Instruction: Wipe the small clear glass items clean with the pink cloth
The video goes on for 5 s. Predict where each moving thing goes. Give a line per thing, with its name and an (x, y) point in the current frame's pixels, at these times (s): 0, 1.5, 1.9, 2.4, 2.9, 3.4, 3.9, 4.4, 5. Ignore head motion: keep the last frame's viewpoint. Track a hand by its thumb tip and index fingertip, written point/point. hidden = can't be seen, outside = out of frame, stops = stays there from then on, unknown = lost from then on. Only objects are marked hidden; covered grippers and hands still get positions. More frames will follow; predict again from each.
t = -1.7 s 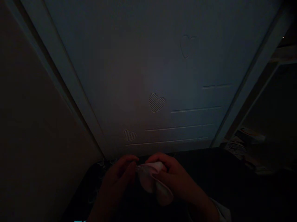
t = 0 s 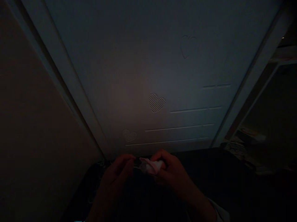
pink and white striped cloth: (153, 166) (157, 177) (153, 172) (152, 171) (154, 181) (155, 183) (153, 170) (150, 174) (157, 180)
left hand: (134, 160)/(135, 162) (134, 166)/(137, 161) (136, 163)/(136, 161) (136, 160)/(138, 161) (135, 167)/(137, 162) (134, 169)/(137, 162) (133, 159)/(136, 161) (136, 161)/(137, 160) (135, 166)/(137, 160)
right hand: (148, 171)/(150, 168) (146, 170)/(156, 168) (147, 168)/(146, 168) (152, 167)/(137, 165) (147, 172)/(141, 167) (144, 169)/(150, 174) (146, 168)/(147, 167) (148, 168)/(138, 166) (146, 166)/(154, 169)

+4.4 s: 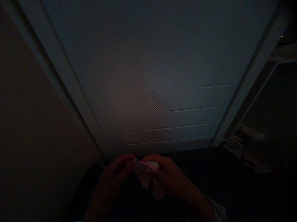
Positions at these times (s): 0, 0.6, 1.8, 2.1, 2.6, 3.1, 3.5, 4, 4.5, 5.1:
pink and white striped cloth: (149, 173) (156, 180) (154, 175) (154, 173) (153, 172) (154, 170) (150, 170) (151, 166) (150, 161) (149, 160)
left hand: (135, 161)/(136, 160) (134, 166)/(136, 160) (132, 163)/(134, 154) (134, 162)/(136, 161) (133, 161)/(134, 160) (129, 158)/(129, 157) (132, 161)/(132, 156) (135, 164)/(133, 160) (138, 166)/(135, 161) (144, 172)/(142, 171)
right hand: (147, 168)/(137, 166) (145, 166)/(153, 169) (144, 167)/(150, 166) (144, 168)/(148, 163) (149, 167)/(149, 164) (153, 167)/(149, 159) (148, 169)/(142, 159) (149, 157)/(143, 160) (145, 160)/(139, 156) (144, 159)/(144, 158)

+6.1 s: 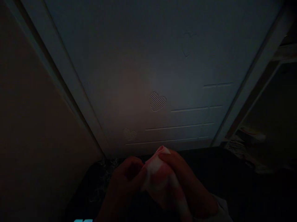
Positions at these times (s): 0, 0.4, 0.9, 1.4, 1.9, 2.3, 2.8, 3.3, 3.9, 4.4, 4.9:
pink and white striped cloth: (161, 176) (150, 164) (148, 174) (151, 178) (150, 172) (150, 170) (151, 170) (152, 170) (147, 173) (149, 172) (153, 173)
left hand: (147, 167)/(143, 172) (140, 162)/(137, 164) (145, 165)/(144, 160) (144, 165)/(142, 160) (141, 162)/(140, 159) (141, 163)/(141, 161) (141, 164)/(140, 162) (137, 161)/(136, 158) (139, 160)/(137, 157) (142, 163)/(138, 158) (142, 166)/(139, 159)
right hand: (159, 153)/(159, 160) (163, 148)/(161, 142) (149, 160)/(145, 164) (152, 158)/(147, 161) (140, 171)/(140, 165) (146, 169)/(143, 169) (145, 172)/(143, 169) (145, 180)/(142, 161) (147, 175)/(142, 164) (142, 169)/(142, 167) (142, 175)/(144, 170)

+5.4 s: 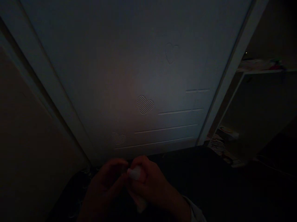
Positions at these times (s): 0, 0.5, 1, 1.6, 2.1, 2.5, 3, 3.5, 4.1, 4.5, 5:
pink and white striped cloth: (136, 177) (137, 178) (136, 176) (140, 173) (137, 170) (137, 176) (138, 189) (139, 190) (141, 197) (127, 205) (127, 199)
small clear stemmed glass: (120, 175) (120, 177) (113, 175) (120, 179) (118, 174) (124, 172) (126, 171) (125, 175) (133, 176) (120, 181) (123, 189)
left hand: (127, 173)/(124, 166) (126, 177)/(124, 172) (124, 174)/(116, 168) (127, 179)/(130, 176) (124, 172)/(127, 171) (126, 176)/(124, 168) (119, 174)/(118, 165) (126, 178)/(121, 172) (125, 172)/(118, 190) (113, 172)/(109, 192) (117, 175)/(113, 193)
right hand: (127, 181)/(129, 172) (129, 189)/(132, 168) (132, 187)/(127, 175) (141, 184)/(136, 177) (133, 176)/(131, 157) (135, 162)/(129, 166) (140, 160)/(131, 162) (133, 166)/(130, 172) (138, 159)/(136, 173) (131, 178)/(121, 177) (131, 189)/(125, 188)

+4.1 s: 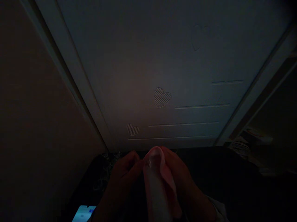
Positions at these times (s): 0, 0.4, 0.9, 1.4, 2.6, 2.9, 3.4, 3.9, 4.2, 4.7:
pink and white striped cloth: (158, 183) (147, 187) (145, 182) (147, 181) (147, 183) (148, 175) (154, 168) (155, 167) (156, 167) (157, 170)
small clear stemmed glass: (151, 163) (139, 165) (141, 173) (146, 173) hidden hidden hidden hidden (145, 162) (143, 164)
left hand: (144, 158)/(137, 172) (133, 157)/(129, 172) (136, 160)/(132, 174) (138, 157)/(133, 172) (136, 156)/(135, 173) (139, 153)/(136, 168) unknown
right hand: (156, 148)/(153, 161) (151, 163)/(140, 162) (149, 174)/(144, 173) (147, 171)/(144, 172) (148, 180)/(151, 192) (146, 173)/(146, 182) (153, 169)/(144, 167) (154, 168)/(145, 169) (156, 170)/(146, 167) (156, 171)/(151, 167)

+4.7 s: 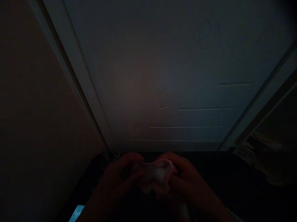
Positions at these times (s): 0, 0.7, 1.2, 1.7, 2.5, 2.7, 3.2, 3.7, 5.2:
pink and white striped cloth: (158, 176) (159, 173) (160, 169) (160, 177) (161, 190) (161, 190) (164, 169) (164, 170) (161, 176)
small clear stemmed glass: (144, 168) (145, 165) (144, 165) (148, 162) (147, 171) (148, 173) (151, 170) (148, 166) hidden
left hand: (141, 169)/(142, 163) (140, 165)/(141, 160) (140, 165)/(139, 164) (137, 165)/(142, 160) (144, 169)/(142, 176) (143, 173)/(142, 181) (144, 169)/(147, 173) (146, 166)/(147, 168) (152, 178)/(154, 169)
right hand: (157, 177)/(151, 172) (157, 167)/(146, 161) (162, 156)/(151, 153) (158, 160)/(145, 154) (147, 181)/(140, 172) (146, 182)/(141, 177) (147, 169)/(152, 162) (148, 168)/(154, 168) (156, 183)/(164, 186)

